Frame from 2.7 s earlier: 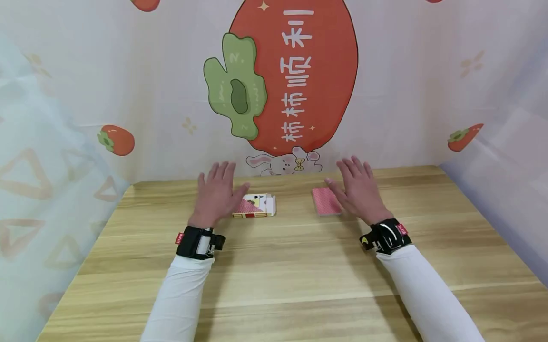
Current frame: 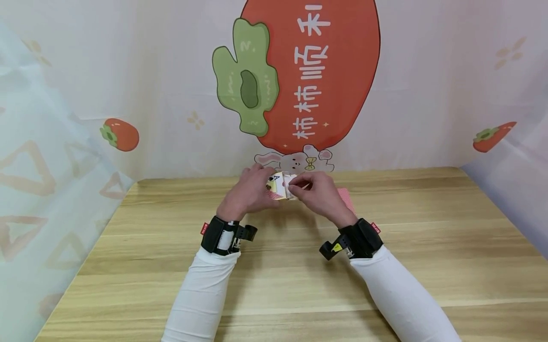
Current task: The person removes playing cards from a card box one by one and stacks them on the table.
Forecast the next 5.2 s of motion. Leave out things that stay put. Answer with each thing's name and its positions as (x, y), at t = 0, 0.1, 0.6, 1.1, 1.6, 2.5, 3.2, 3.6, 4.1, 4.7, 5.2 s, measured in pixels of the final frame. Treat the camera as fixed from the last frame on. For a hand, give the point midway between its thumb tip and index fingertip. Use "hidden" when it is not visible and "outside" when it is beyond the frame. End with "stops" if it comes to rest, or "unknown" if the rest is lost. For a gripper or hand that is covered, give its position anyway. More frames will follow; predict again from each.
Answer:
playing card box: (273, 187) (275, 188) (278, 192) (280, 194) (281, 195) (273, 192) (276, 193) (276, 195) stops
red-backed playing card: hidden hidden hidden hidden hidden (297, 191) (300, 194) (301, 195) (302, 198) stops
left hand: (276, 189) (278, 190) (279, 196) (277, 199) (280, 198) (275, 196) (278, 196) (277, 199) (278, 205) stops
right hand: (284, 189) (285, 190) (287, 195) (288, 196) (290, 197) (300, 188) (288, 198) (289, 202) (290, 205) (293, 205) (296, 210)

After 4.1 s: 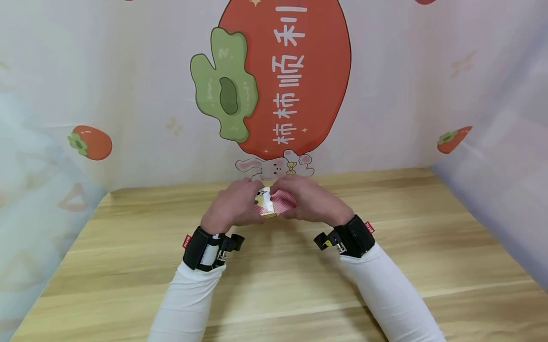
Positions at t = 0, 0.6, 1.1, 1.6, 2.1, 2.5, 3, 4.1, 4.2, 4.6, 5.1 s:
playing card box: (259, 201) (259, 202) (260, 203) (252, 202) (248, 198) stops
red-backed playing card: (283, 201) (284, 202) (285, 203) (298, 195) (309, 181) (315, 186) (317, 192) (318, 198) stops
left hand: (260, 209) (258, 209) (260, 210) (252, 208) (247, 203) stops
right hand: (272, 208) (274, 208) (277, 213) (292, 203) (302, 185) (308, 189) (311, 195) (312, 201) stops

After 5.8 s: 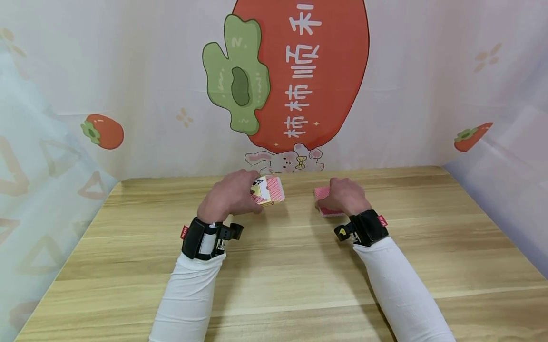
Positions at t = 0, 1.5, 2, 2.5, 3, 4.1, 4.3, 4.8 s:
playing card box: (258, 192) (265, 198) (264, 199) (264, 199) (266, 201) (262, 200) stops
red-backed playing card: (276, 189) (284, 197) (286, 198) (289, 198) (290, 201) (294, 198) (298, 197) (306, 192)
left hand: (256, 197) (266, 205) (264, 205) (264, 206) (266, 208) (262, 207) (260, 207) (257, 207)
right hand: (322, 201) (278, 200) (283, 198) (286, 197) (279, 203) (291, 202) (294, 202) (301, 196)

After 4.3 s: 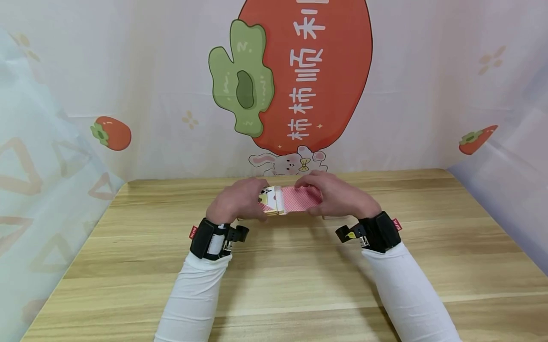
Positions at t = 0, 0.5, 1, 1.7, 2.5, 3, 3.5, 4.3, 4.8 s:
red-backed playing card: (301, 199) (309, 193) (316, 186) (324, 184) (329, 191) (330, 194) (330, 197) stops
right hand: (297, 203) (304, 197) (312, 191) (318, 186) (327, 194) (326, 199) stops

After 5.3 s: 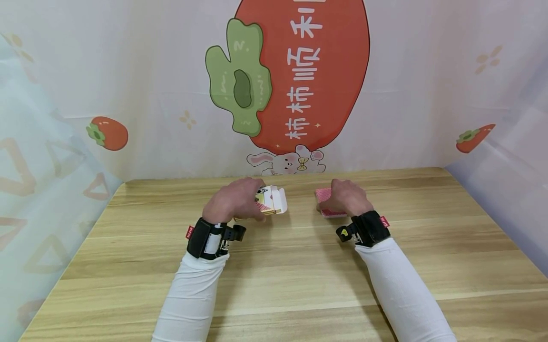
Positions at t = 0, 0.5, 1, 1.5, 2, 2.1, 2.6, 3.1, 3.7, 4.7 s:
playing card box: (262, 200) (262, 200) (262, 201) (267, 201) (271, 199) (272, 199) (273, 199) (269, 198) stops
left hand: (260, 207) (260, 207) (261, 208) (267, 206) (271, 204) (272, 205) (273, 204) (270, 203) stops
right hand: (324, 202) (323, 202) (322, 197) (289, 186) (281, 198) (281, 199) (284, 199) (286, 194) (293, 192) (282, 204)

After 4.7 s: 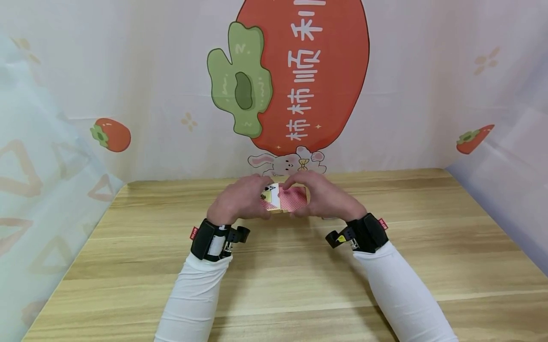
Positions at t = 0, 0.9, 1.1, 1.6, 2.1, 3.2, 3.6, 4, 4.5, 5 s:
red-backed playing card: (294, 199) (295, 197) (297, 197) (305, 190) (315, 176) (326, 183) (328, 189) (329, 194) (329, 197) (329, 199)
right hand: (283, 204) (290, 203) (293, 202) (300, 194) (312, 182) (321, 187) (322, 193) (324, 197) stops

